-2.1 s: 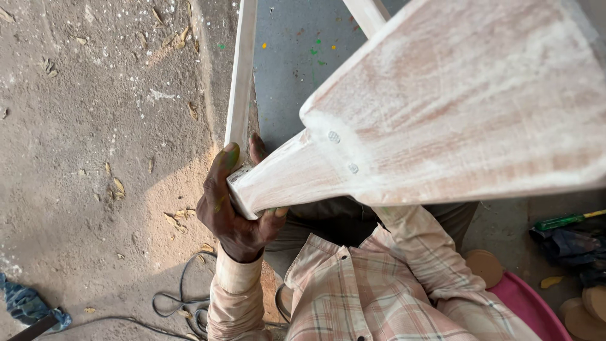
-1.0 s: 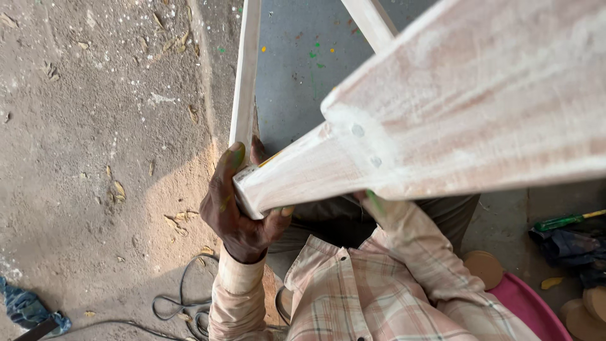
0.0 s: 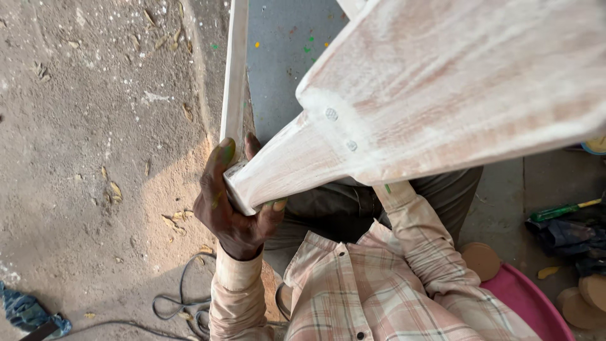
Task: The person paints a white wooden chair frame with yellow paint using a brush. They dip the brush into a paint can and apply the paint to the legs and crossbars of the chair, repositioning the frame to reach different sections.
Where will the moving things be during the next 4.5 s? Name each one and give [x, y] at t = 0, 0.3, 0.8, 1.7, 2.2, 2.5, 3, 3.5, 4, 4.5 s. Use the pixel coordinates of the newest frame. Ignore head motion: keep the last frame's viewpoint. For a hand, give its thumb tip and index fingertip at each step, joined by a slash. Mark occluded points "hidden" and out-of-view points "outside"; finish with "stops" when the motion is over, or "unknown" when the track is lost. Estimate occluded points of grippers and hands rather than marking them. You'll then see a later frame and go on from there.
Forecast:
white wooden chair frame: [388, 106] [384, 101] [402, 108] [304, 68] [312, 71] [337, 81] [331, 58] [352, 83] [349, 99] [388, 130]
green-handled paintbrush: [387, 188] [390, 186] [439, 162] [535, 115] [520, 101] [535, 113] [562, 130] [426, 186] [346, 207] hidden
left hand: [280, 195]/[219, 145] [279, 192]/[219, 144] [283, 195]/[224, 142] [257, 200]/[213, 144] [264, 199]/[217, 141] [272, 198]/[220, 141] [265, 192]/[216, 133] [267, 195]/[210, 138] [262, 198]/[206, 143] [273, 207]/[221, 148]
right hand: [340, 116]/[343, 116] [341, 120]/[344, 119] [346, 130]/[347, 128] [519, 86]/[525, 82] [498, 78]/[508, 71] [511, 88]/[522, 82] [541, 98]/[543, 94] [379, 156]/[377, 149] [314, 185]/[315, 175] [336, 137]/[337, 130]

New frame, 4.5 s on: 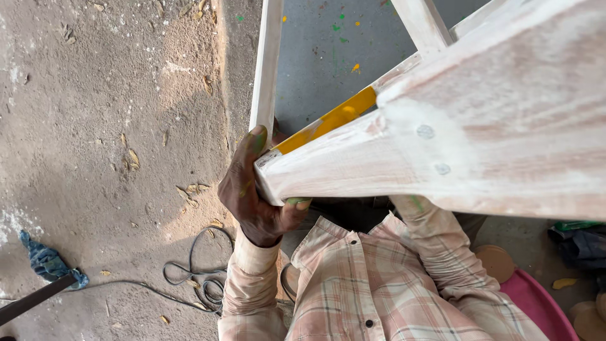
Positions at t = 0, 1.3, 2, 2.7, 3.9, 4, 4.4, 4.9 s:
white wooden chair frame: [436, 128] [451, 170] [432, 145] [439, 143] [330, 55] [323, 53] [343, 62] [377, 66]
green-handled paintbrush: hidden [365, 142] [294, 154] [350, 216] [389, 157] [393, 155] [366, 195] [398, 159]
left hand: [303, 197]/[252, 130] [317, 215]/[268, 144] [308, 204]/[259, 138] [309, 202]/[260, 135] [283, 177]/[229, 121] [281, 177]/[227, 120] [289, 183]/[231, 125] [294, 185]/[237, 125]
right hand: [363, 127]/[365, 120] [339, 136]/[340, 140] [324, 163]/[323, 154] [316, 180]/[316, 171] [368, 138]/[372, 133] [380, 134]/[384, 128] [341, 185]/[342, 175] [382, 129]/[385, 126]

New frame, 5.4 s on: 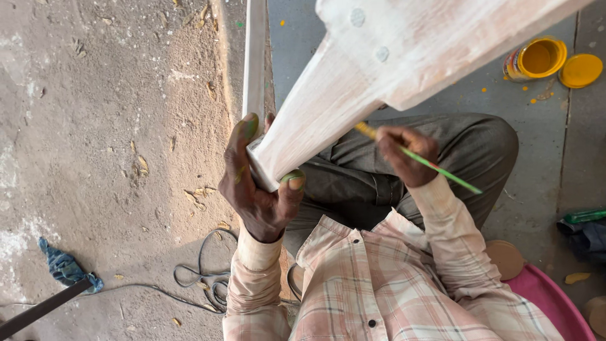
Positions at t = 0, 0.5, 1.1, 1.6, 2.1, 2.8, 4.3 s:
white wooden chair frame: [379, 52] [422, 68] [435, 88] [425, 58] [407, 48] [397, 45] [402, 45]
green-handled paintbrush: [417, 157] [394, 172] [400, 167] [416, 127] [378, 164] [406, 146] [403, 161]
left hand: [298, 174]/[241, 118] [306, 184]/[246, 119] [313, 182]/[258, 119] [309, 174]/[254, 116] stops
right hand: [383, 136]/[379, 133] [345, 163]/[341, 140] [339, 148]/[339, 110] [337, 126]/[340, 121] [332, 150]/[338, 148] [358, 137]/[358, 137] [373, 135]/[376, 133]

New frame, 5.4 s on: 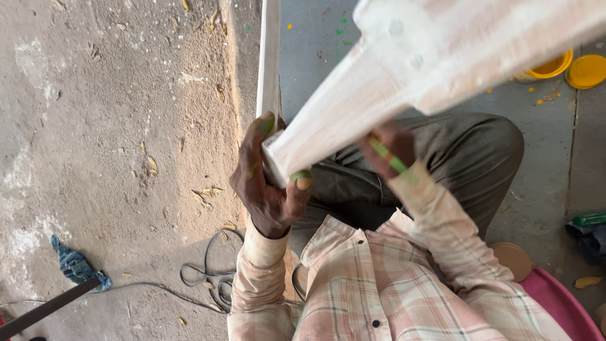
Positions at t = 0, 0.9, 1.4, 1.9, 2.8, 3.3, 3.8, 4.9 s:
white wooden chair frame: [407, 57] [445, 111] [446, 108] [433, 106] [417, 96] [433, 109] [448, 113] [433, 91]
left hand: [304, 173]/[260, 116] [313, 185]/[271, 125] [315, 183]/[272, 125] [307, 189]/[265, 127] [301, 188]/[257, 131] [306, 185]/[264, 128] [311, 188]/[270, 127] [310, 180]/[267, 124]

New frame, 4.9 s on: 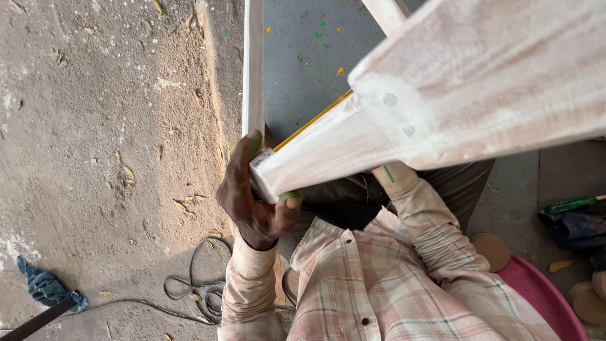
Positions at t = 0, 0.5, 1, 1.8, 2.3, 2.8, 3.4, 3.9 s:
white wooden chair frame: [417, 99] [428, 113] [388, 83] [310, 60] [303, 11] [313, 6] outside [343, 44]
green-handled paintbrush: hidden hidden [361, 194] [538, 147] [567, 88] [558, 83] [599, 112] [545, 119]
left hand: [295, 192]/[248, 134] [299, 194]/[254, 135] [287, 188]/[244, 128] [268, 168]/[231, 112] [258, 170]/[221, 112] [272, 173]/[225, 116] [260, 153]/[223, 94] [312, 112]/[270, 52]

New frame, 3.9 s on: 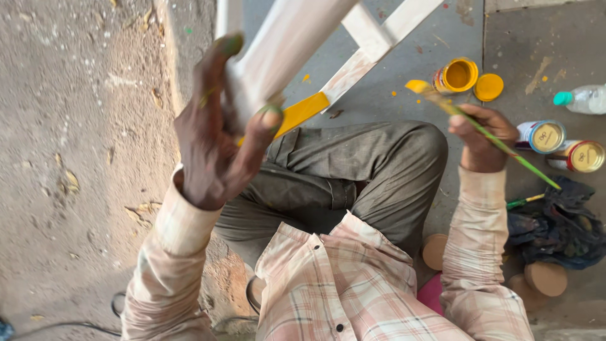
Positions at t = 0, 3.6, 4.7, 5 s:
white wooden chair frame: [298, 47] hidden outside outside
green-handled paintbrush: [481, 131] [420, 122] [360, 126] [364, 124]
right hand: [459, 115]/[466, 103] [422, 121]/[422, 105] [349, 123]/[359, 109] [356, 128]/[363, 114]

